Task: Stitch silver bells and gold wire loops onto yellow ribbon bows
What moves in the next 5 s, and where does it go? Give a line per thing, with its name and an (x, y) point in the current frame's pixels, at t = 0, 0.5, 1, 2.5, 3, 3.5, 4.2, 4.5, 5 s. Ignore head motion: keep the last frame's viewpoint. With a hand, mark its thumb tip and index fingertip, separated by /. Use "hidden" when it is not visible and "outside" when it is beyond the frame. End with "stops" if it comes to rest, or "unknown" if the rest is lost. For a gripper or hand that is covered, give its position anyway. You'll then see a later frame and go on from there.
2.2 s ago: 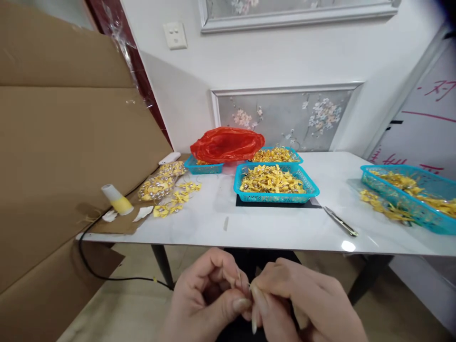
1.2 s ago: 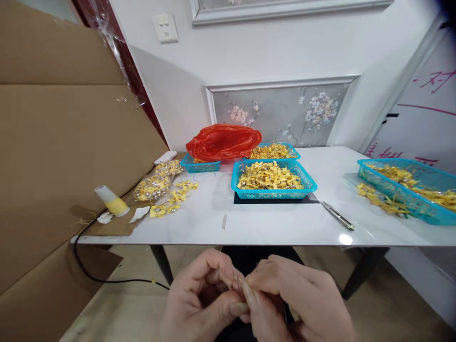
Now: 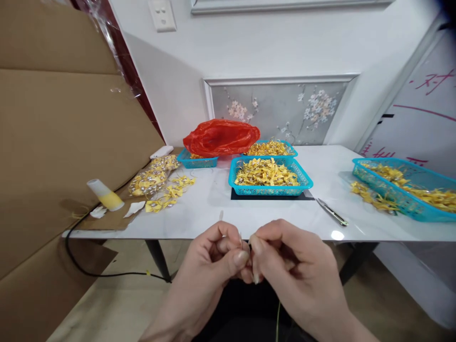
thin sewing needle: (242, 242) (251, 227) (248, 227) hidden hidden (253, 252) (252, 247) stops
yellow sewing thread: (278, 318) (271, 303) (270, 302) hidden hidden (300, 309) (274, 307) stops
left hand: (250, 251)/(241, 251) (263, 236)/(252, 239) (260, 238)/(249, 238) unknown
right hand: (255, 244)/(256, 263) (261, 230)/(263, 247) (257, 231)/(259, 247) unknown

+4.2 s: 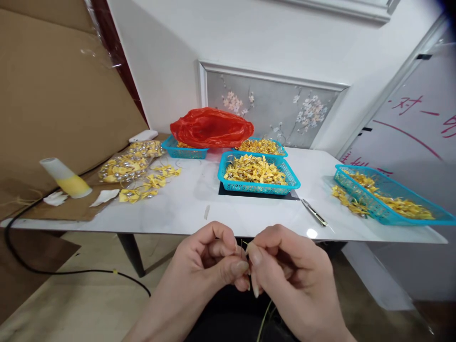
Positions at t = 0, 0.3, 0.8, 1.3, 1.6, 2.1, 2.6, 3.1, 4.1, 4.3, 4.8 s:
yellow sewing thread: (264, 318) (263, 319) (266, 320) (261, 316) (258, 317) (260, 318) (260, 318) (261, 320) (260, 317) (257, 316) (255, 315)
left hand: (252, 258)/(235, 256) (252, 257)/(235, 256) (252, 259)/(235, 257) (252, 259)/(236, 257) (250, 258)/(237, 259) (249, 260)/(236, 258) (248, 260)/(235, 257) (251, 260)/(235, 257) (239, 251)/(237, 231) (226, 242)/(244, 240) (224, 240)/(239, 247)
right hand: (254, 249)/(254, 272) (253, 249)/(253, 273) (250, 248)/(250, 269) (251, 245)/(250, 269) (250, 246)/(249, 270) (248, 245)/(250, 270) (249, 249)/(248, 272) (248, 249)/(249, 270) (238, 244)/(239, 266) (239, 247)/(237, 266) (235, 246)/(236, 265)

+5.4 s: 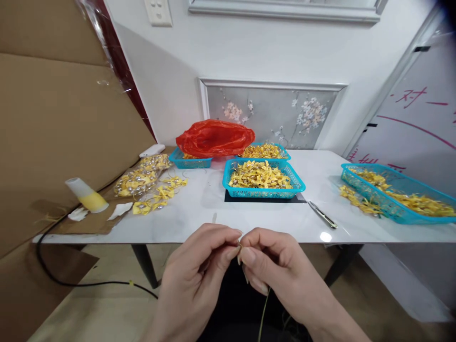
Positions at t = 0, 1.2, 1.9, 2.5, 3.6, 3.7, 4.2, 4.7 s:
thin sewing needle: (240, 245) (236, 242) (236, 242) (252, 187) outside outside hidden hidden
yellow sewing thread: (264, 312) (265, 306) (261, 298) (253, 285) (271, 116) (270, 118) (284, 125) (296, 132)
left hand: (229, 244)/(244, 243) (223, 241)/(237, 245) (235, 225)/(230, 246) (240, 223)/(234, 236) (230, 209)/(219, 226) (228, 208)/(218, 224) (224, 209)/(222, 221) (228, 214)/(216, 231)
right hand: (238, 248)/(242, 267) (237, 245)/(237, 262) (248, 237)/(240, 231) (257, 183)/(257, 189) outside outside outside (414, 6)/outside

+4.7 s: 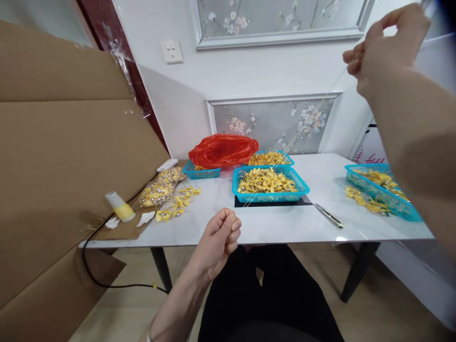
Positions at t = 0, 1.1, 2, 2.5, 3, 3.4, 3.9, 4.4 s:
thin sewing needle: hidden (262, 231) (275, 223) (268, 220) (260, 218) (254, 215) (259, 219) (262, 245)
yellow sewing thread: (292, 142) (266, 241) (276, 242) (271, 254) (261, 252) (258, 247) (268, 247) (267, 254)
left hand: (241, 211)/(232, 226) (247, 225)/(261, 236) (242, 224)/(252, 225) (150, 219)/(145, 214) (154, 220)/(151, 213) (164, 222)/(166, 217) (259, 243)/(257, 251) (259, 248)/(258, 265)
right hand: (379, 35)/(380, 25) (262, 227)/(265, 241) (278, 216)/(280, 230) (268, 223)/(274, 237) (260, 222)/(267, 238) (254, 219)/(258, 234) (259, 220)/(264, 236) (265, 242)/(266, 258)

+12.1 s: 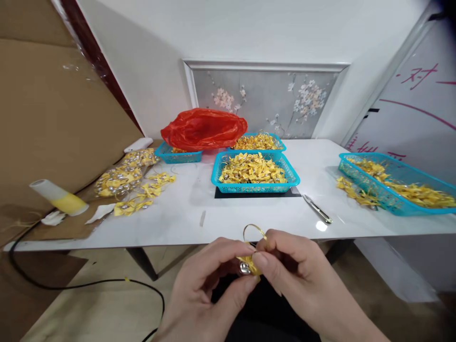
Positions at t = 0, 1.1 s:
thin sewing needle: (256, 250) (262, 186)
yellow ribbon bow with silver bell and wire loop: (248, 263) (252, 188)
left hand: (255, 278)/(257, 256) (252, 191)/(251, 186)
right hand: (252, 253)/(264, 279) (262, 180)/(258, 195)

